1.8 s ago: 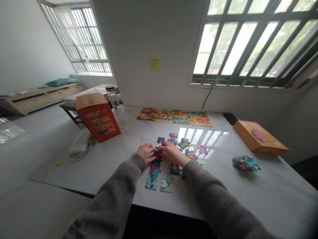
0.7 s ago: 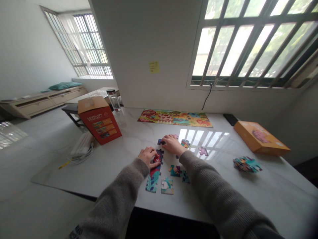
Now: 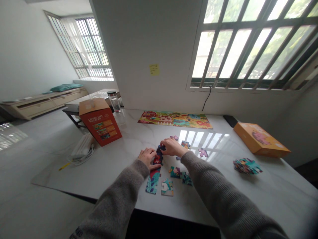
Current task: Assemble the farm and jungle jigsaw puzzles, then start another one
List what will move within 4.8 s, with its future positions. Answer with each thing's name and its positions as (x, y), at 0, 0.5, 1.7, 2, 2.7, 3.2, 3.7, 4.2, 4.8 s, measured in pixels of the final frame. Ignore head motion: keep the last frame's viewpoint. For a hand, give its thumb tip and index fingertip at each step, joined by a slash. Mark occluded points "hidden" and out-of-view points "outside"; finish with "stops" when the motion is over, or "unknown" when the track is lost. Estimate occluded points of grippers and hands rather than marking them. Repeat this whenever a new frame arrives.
teal and red joined puzzle strip: (154, 177) (154, 177) (153, 176) (147, 174) (147, 178) stops
navy corner puzzle piece: (161, 149) (160, 148) (159, 148) (154, 147) stops
left hand: (160, 165)/(156, 158) (160, 164)/(159, 151) (150, 194)/(155, 169) (144, 192)/(149, 168) (143, 182)/(145, 164) (155, 156)/(157, 155) (149, 154)/(151, 154) (151, 154)/(153, 155) (151, 155)/(153, 155)
right hand: (162, 151)/(161, 146) (161, 151)/(158, 148) (157, 163)/(157, 152) (151, 162)/(151, 151) (162, 157)/(160, 150) (185, 160)/(181, 160) (204, 156)/(201, 154) (193, 151)/(190, 149) (187, 146)/(183, 142)

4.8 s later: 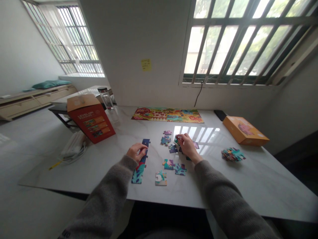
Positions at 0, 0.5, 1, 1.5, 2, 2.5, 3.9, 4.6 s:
orange and green puzzle piece: (178, 141) (159, 157) (156, 157) stops
blue and teal puzzle piece: hidden (177, 138) (177, 138) (177, 139) (164, 143) (161, 143) (162, 153) (162, 153)
left hand: (145, 149)/(147, 150) (146, 150)/(148, 151) (146, 150)/(148, 151) (146, 150)/(148, 151) (162, 144)/(161, 144) (161, 141)/(157, 142) (164, 146)/(163, 137) (160, 146)/(160, 139)
right hand: (179, 139)/(176, 136) (161, 154)/(157, 151) (178, 141)/(174, 140) (179, 141)/(179, 138) (165, 150)/(165, 144) (180, 141)/(181, 135) (171, 140)/(170, 141) (169, 142)/(164, 135)

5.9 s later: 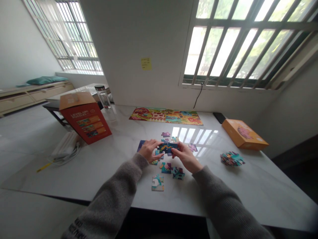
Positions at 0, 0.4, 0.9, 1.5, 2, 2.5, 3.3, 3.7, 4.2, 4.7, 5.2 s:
dark blue orange-striped puzzle piece: (163, 148) (164, 150) (165, 152) (166, 152) (190, 139) (184, 137) stops
dark blue patterned puzzle piece: (172, 148) (173, 150) (173, 152) (173, 152) (197, 139) (195, 139) (191, 138) stops
left hand: (163, 154)/(163, 144) (163, 155)/(165, 145) (164, 157)/(166, 147) (166, 158)/(168, 147) (162, 153)/(165, 149) (161, 152)/(165, 148) (161, 154)/(165, 151) (161, 155)/(164, 154) (161, 156)/(164, 155) (161, 156)/(164, 155) (154, 146)/(156, 145)
right hand: (171, 149)/(173, 149) (171, 151)/(171, 145) (171, 150)/(171, 148) (169, 150)/(171, 147) (191, 137)/(193, 135) (187, 136)/(188, 135) (199, 142)/(195, 137) (195, 148)/(193, 147) (199, 147)/(197, 145) (197, 147)/(196, 145) (185, 146)/(181, 145)

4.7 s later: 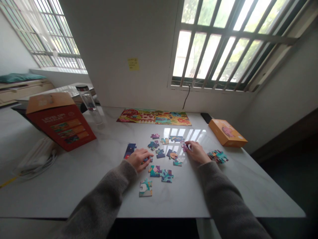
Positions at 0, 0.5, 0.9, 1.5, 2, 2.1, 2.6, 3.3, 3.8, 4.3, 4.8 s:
pink and purple puzzle piece: (155, 136) (155, 136) (155, 136) (157, 138) (151, 148) (151, 151) (151, 156) (149, 159) (174, 151) (181, 150) (180, 149)
left hand: (149, 159)/(153, 157) (142, 150)/(144, 148) (142, 151)/(144, 150) (143, 151)/(145, 150) (149, 152)/(148, 152) (149, 150)/(148, 151) (150, 150)/(150, 148) (151, 152)/(148, 152) (149, 152)/(150, 152) stops
right hand: (185, 147)/(184, 145) (173, 148)/(170, 147) (160, 141)/(155, 139) (158, 137)/(157, 136) (154, 149)/(154, 144) (153, 152)/(154, 145) (154, 154)/(157, 153) (156, 163)/(152, 158) (178, 155)/(177, 147) (186, 153)/(183, 148) (184, 153)/(181, 149)

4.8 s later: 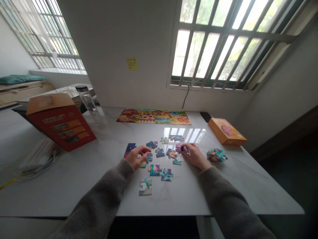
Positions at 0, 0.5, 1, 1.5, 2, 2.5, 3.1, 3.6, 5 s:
dark blue puzzle piece: (150, 145) (150, 145) (150, 145) (152, 144) (158, 152) (179, 155) (187, 161) (189, 161) (185, 138)
left hand: (149, 153)/(150, 152) (142, 148)/(144, 147) (144, 150)/(146, 147) (150, 149)/(152, 141) (154, 155)/(155, 149) (146, 150)/(148, 149) (147, 152)/(149, 151) (170, 150)/(174, 146) (179, 149)/(180, 142)
right hand: (183, 152)/(181, 148) (179, 149)/(176, 147) (162, 155)/(159, 153) (163, 156)/(160, 153) (161, 150)/(160, 146) (182, 154)/(179, 151) (191, 159)/(187, 155) (191, 165)/(185, 156) (186, 136)/(184, 134)

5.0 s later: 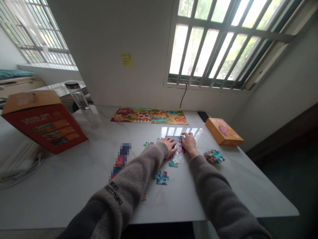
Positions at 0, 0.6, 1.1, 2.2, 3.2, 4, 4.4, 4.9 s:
left hand: (176, 150)/(177, 142) (176, 150)/(177, 142) (177, 150)/(177, 142) (175, 146)/(176, 142) (160, 143)/(161, 144) (145, 142)/(145, 141) (145, 149)/(145, 143) (145, 141)/(147, 135)
right hand: (183, 137)/(182, 135) (183, 142)/(179, 141) (181, 143)/(178, 142) (184, 152)/(183, 147) (173, 152)/(172, 146) (172, 156)/(171, 150) (174, 154)/(171, 148) (175, 152)/(171, 147)

